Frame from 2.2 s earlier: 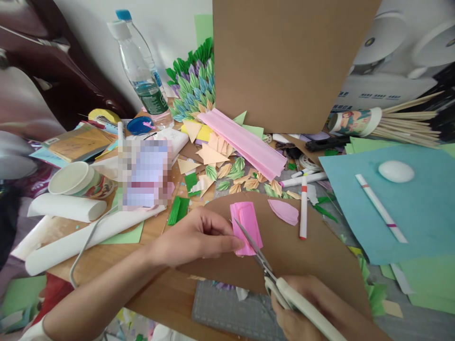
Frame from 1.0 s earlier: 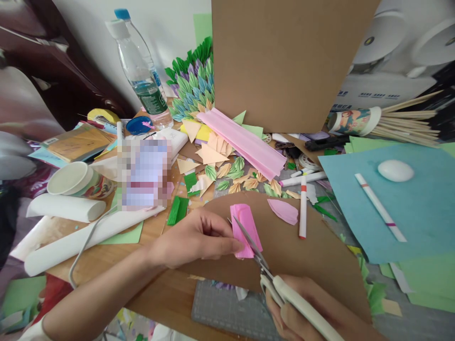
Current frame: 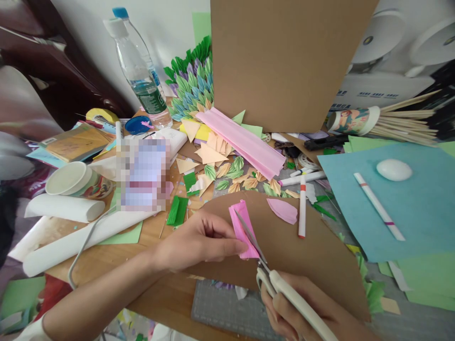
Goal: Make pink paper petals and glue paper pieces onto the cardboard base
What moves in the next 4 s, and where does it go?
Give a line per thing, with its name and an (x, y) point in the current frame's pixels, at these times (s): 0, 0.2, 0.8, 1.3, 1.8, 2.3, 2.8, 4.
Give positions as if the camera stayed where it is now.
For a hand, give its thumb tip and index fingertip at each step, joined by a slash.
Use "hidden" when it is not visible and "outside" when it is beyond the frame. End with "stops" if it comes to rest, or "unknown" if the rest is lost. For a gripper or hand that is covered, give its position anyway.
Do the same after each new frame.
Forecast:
white-handled scissors: (268, 274) (268, 273) (268, 276) (279, 261) (333, 247) (315, 247) hidden (268, 276)
folded bright pink paper for petals: (244, 229) (245, 231) (244, 233) (223, 212) (265, 260) (251, 257) (229, 219) (231, 221)
left hand: (249, 248)/(242, 262) (252, 253)/(244, 269) (254, 257)/(252, 271) (231, 231)/(236, 247) (265, 319)/(267, 318) (257, 270)/(267, 300) (234, 224)/(235, 254) (237, 229)/(245, 260)
right hand: (269, 300)/(286, 318) (263, 297)/(287, 322) (265, 310)/(279, 318) (277, 313)/(271, 308) (279, 266)/(297, 269) (278, 271)/(281, 268) unknown

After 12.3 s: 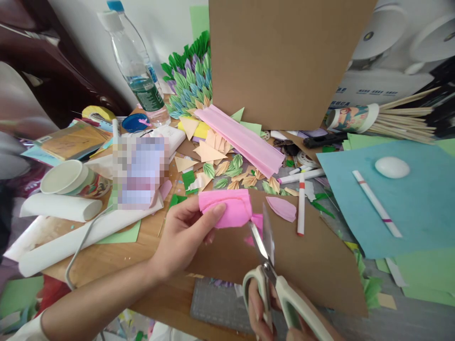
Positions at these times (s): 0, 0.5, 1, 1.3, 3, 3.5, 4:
white-handled scissors: (270, 277) (328, 238) (314, 244) (310, 248) (257, 282) stops
folded bright pink paper for petals: (226, 208) (235, 219) (258, 264) (254, 269) (218, 234) (217, 233) (222, 240)
left hand: (222, 204)/(227, 213) (231, 212)/(233, 225) (259, 270)/(272, 271) (259, 261)/(266, 280) (227, 233)/(229, 252) (226, 231)/(221, 258) (232, 238)/(226, 263)
right hand: (270, 325)/(260, 320) (294, 262)/(294, 266) (270, 261)/(277, 265) (265, 263)/(273, 268) (247, 325)/(251, 335) unknown

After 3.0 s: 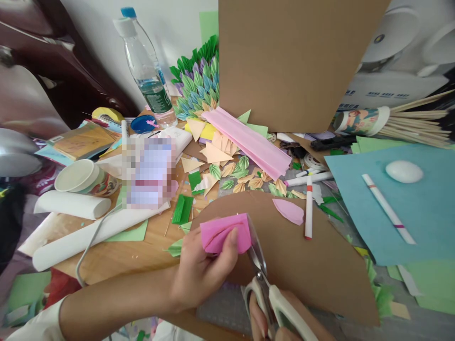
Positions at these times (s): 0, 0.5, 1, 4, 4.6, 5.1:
white-handled scissors: (264, 284) (265, 284) (265, 283) (281, 266) (298, 297) (378, 220)
folded bright pink paper for petals: (226, 234) (225, 233) (231, 240) (209, 210) (191, 200) (233, 319)
jagged bright pink paper offcut: hidden hidden hidden (252, 200) (248, 217) (248, 217)
left hand: (235, 234)/(237, 253) (234, 232)/(229, 258) (241, 239)/(234, 264) (219, 197)/(203, 230) (203, 191)/(203, 217) outside

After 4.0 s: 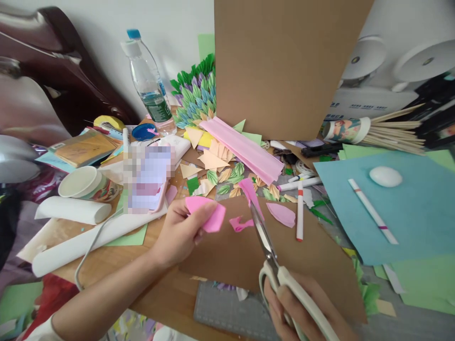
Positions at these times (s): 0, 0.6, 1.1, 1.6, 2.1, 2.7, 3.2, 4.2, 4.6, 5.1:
white-handled scissors: (274, 265) (291, 297) (365, 222) (374, 220) stops
folded bright pink paper for petals: (206, 213) (191, 202) (228, 298) (268, 274) (259, 260) (263, 264) (283, 260) (265, 261) (266, 257) (262, 263)
jagged bright pink paper offcut: (247, 204) (244, 220) stops
narrow pink paper scrap: hidden hidden hidden hidden hidden (240, 252) (254, 259) (237, 269) (240, 278) (243, 282)
left hand: (216, 201)/(201, 231) (201, 195)/(200, 220) (246, 328)/(234, 334) (288, 316)/(283, 296) (264, 269)/(258, 267) (264, 275)/(251, 269) (251, 250)/(259, 241) (259, 252)/(255, 264) (260, 252)/(252, 276) (262, 252)/(259, 280)
right hand: (265, 285)/(285, 316) (294, 339)/outside (383, 237)/(375, 235) (272, 282)/(279, 289) (261, 266)/(269, 273) (264, 268)/(265, 271) (286, 258)/(281, 264) (272, 259)/(282, 272) (275, 253)/(282, 263) (266, 258)/(275, 267)

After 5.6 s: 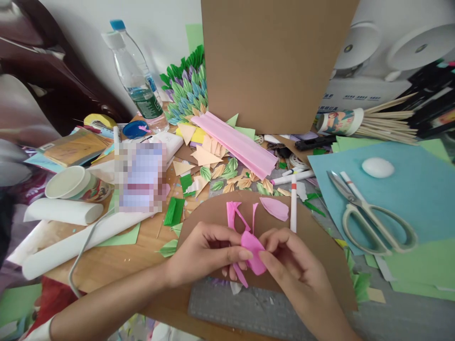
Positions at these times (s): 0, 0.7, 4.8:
folded bright pink paper for petals: (254, 253) (276, 204) (276, 204)
left hand: (253, 253)/(255, 257) (214, 200)/(217, 193) (104, 237)/(115, 189)
right hand: (263, 254)/(270, 262) (244, 239)/(234, 236) (269, 279)/(258, 232)

